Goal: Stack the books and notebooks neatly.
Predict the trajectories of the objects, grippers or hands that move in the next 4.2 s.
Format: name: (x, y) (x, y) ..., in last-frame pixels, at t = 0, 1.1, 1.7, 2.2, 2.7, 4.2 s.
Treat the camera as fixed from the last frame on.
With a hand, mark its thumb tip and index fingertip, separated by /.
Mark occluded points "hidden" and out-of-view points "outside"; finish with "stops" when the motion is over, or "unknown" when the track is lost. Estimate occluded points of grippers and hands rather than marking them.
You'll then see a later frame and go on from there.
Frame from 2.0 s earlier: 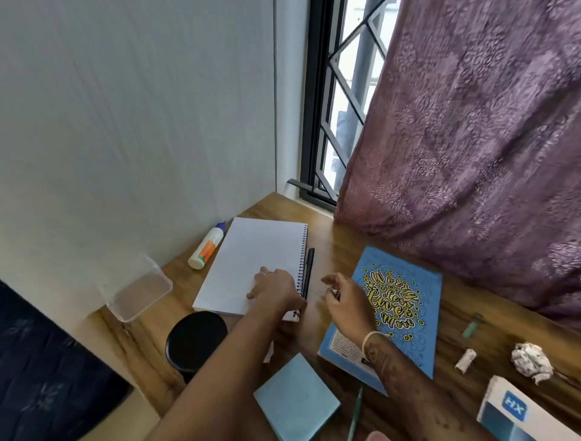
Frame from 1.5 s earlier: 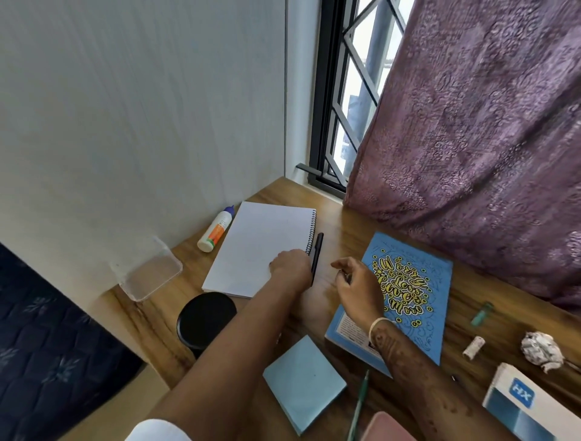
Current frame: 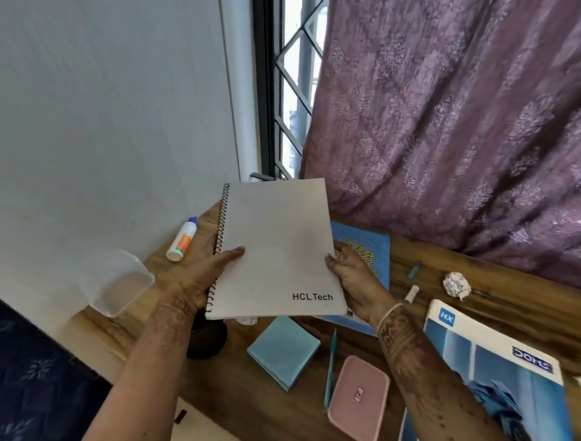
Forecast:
white spiral notebook: (274, 248) (246, 245) (258, 242) (283, 237) (307, 283) (379, 403)
blue Alpine notebook with yellow lettering: (365, 259) (340, 270) (349, 235) (343, 215) (374, 256) (474, 402)
blue motorcycle-cover notebook: (490, 386) (490, 386) (490, 386) (490, 386) (490, 386) outside
left hand: (247, 248)/(242, 229) (224, 241)/(230, 229) (240, 237)/(248, 228) (300, 208)/(309, 207) (351, 237)/(352, 229) (429, 366)/(419, 342)
right hand: (325, 258)/(323, 245) (334, 309)/(381, 311) (383, 230)/(387, 233) (299, 250)/(293, 221) (319, 288)/(323, 250) (577, 434)/(549, 434)

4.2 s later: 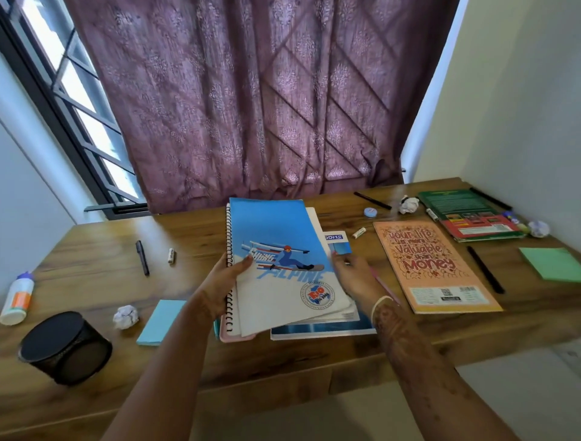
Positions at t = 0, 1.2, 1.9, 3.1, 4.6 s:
white spiral notebook: (231, 296) (208, 312) (276, 295) (328, 272) (361, 252)
blue Alpine notebook with yellow lettering: (283, 264) (262, 279) hidden hidden hidden
blue motorcycle-cover notebook: (343, 282) (334, 249) (351, 230) (358, 243) (366, 241)
orange notebook with car cover: (431, 264) (431, 264) (431, 264) (429, 261) (408, 210)
left hand: (256, 260)/(253, 253) (230, 276)/(231, 269) (276, 228)/(293, 236) (349, 235)/(344, 235) (366, 192)/(373, 201)
right hand: (329, 249)/(326, 260) (338, 240)/(349, 234) (298, 309)/(276, 268) (448, 285)/(469, 280) (399, 224)/(386, 209)

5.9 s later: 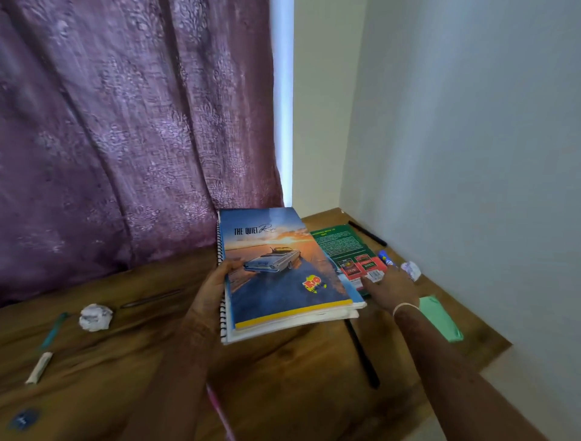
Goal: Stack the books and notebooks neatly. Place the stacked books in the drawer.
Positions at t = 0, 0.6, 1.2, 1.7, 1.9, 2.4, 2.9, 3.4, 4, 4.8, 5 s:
white spiral notebook: (224, 323) (231, 320) (229, 318) (215, 329) (195, 347) outside outside outside outside outside outside
blue motorcycle-cover notebook: (231, 314) (349, 292) (348, 289) hidden hidden hidden hidden outside (187, 417) outside outside
orange notebook with car cover: (280, 266) (279, 266) (278, 262) (259, 272) (226, 295) (54, 311) outside outside (94, 376) (115, 360) (115, 360)
green and red Illustrated Book of Why: (352, 256) (346, 256) (343, 239) (262, 218) (257, 252) (133, 335) (99, 436) outside outside outside outside
left hand: (245, 261)/(251, 254) (248, 261)/(252, 253) (244, 260)/(252, 251) (230, 256)/(239, 250) (194, 251)/(222, 253) (79, 344)/(107, 348) outside/(45, 436) outside outside outside outside
right hand: (360, 280)/(376, 280) (346, 279)/(379, 266) (360, 241)/(371, 245) (279, 234)/(274, 215) (222, 279)/(205, 259) outside/(29, 404) (129, 421)/(151, 428) outside outside/(186, 418) outside outside

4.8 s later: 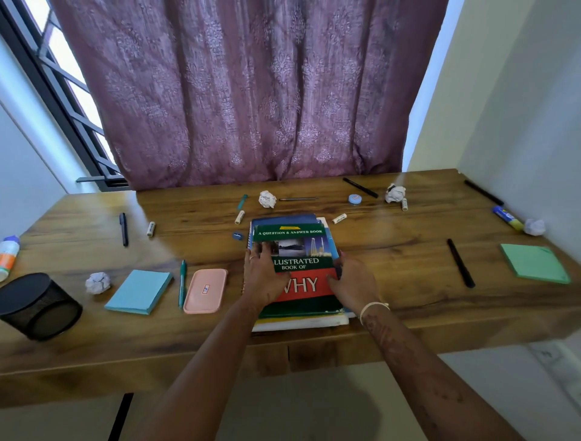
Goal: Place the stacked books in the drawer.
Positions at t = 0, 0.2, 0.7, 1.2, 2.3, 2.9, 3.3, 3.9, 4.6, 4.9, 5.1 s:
blue motorcycle-cover notebook: (333, 250) (333, 250) (333, 250) (333, 250) (333, 250) (333, 250) (333, 250) (333, 250) (339, 265) stops
wooden desk drawer: (436, 341) (436, 341) (436, 341) (436, 341) (450, 353) (459, 374) (453, 370) (442, 363) stops
left hand: (292, 272)/(267, 240) (322, 288)/(311, 251) (363, 335)/(375, 319) (352, 358)/(365, 330) (390, 432)/(385, 380) outside outside (381, 419)/(376, 382) (270, 295)/(250, 299) (268, 284)/(262, 291) (278, 282)/(263, 288)
right hand: (329, 272)/(331, 264) (365, 281)/(365, 280) (432, 359)/(427, 357) (410, 343)/(395, 338) (446, 416)/(430, 414) outside outside (406, 399)/(405, 373) (326, 289)/(339, 285) stops

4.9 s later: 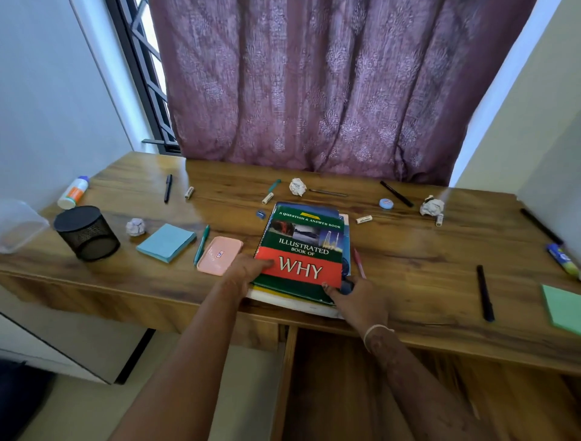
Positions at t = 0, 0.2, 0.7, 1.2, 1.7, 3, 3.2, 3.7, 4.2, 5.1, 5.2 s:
white spiral notebook: (289, 304) (290, 304) (299, 318) outside outside outside outside hidden hidden hidden hidden
blue motorcycle-cover notebook: (347, 259) (347, 259) (368, 321) outside outside outside outside (475, 388) (483, 406) (496, 432) (496, 433)
green and red Illustrated Book of Why: (301, 253) (303, 251) (303, 254) (319, 358) outside (528, 420) (530, 422) (549, 440) outside outside outside
left hand: (274, 262)/(267, 267) (283, 262)/(269, 265) (280, 270)/(259, 265) (265, 405)/(251, 352) outside (505, 429)/(483, 427) (485, 428)/(474, 428) outside outside (485, 439)/(478, 416) (482, 436)/(474, 414)
right hand: (322, 282)/(336, 280) (325, 282)/(340, 279) (333, 290)/(352, 283) (389, 404)/(355, 379) outside (580, 436)/(580, 429) outside outside outside outside outside

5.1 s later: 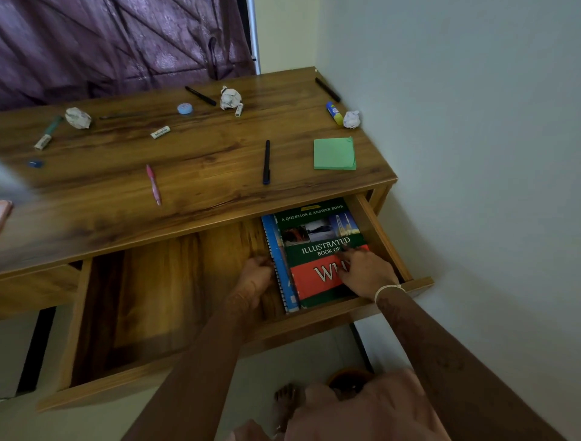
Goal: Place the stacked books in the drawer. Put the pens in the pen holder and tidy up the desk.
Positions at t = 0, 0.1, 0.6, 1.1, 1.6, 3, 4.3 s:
blue motorcycle-cover notebook: (279, 264) (280, 265) (279, 257) (275, 236) (275, 236) (278, 265) hidden
left hand: (272, 272)/(274, 259) (271, 271)/(273, 259) (278, 268)/(273, 256) (296, 259)/(292, 255) (305, 268)/(286, 251) (271, 291)/(273, 283) outside
right hand: (335, 267)/(335, 257) (336, 266)/(335, 258) (337, 265)/(335, 254) (339, 263)/(336, 256) (338, 264)/(336, 254) (325, 275)/(330, 269) outside

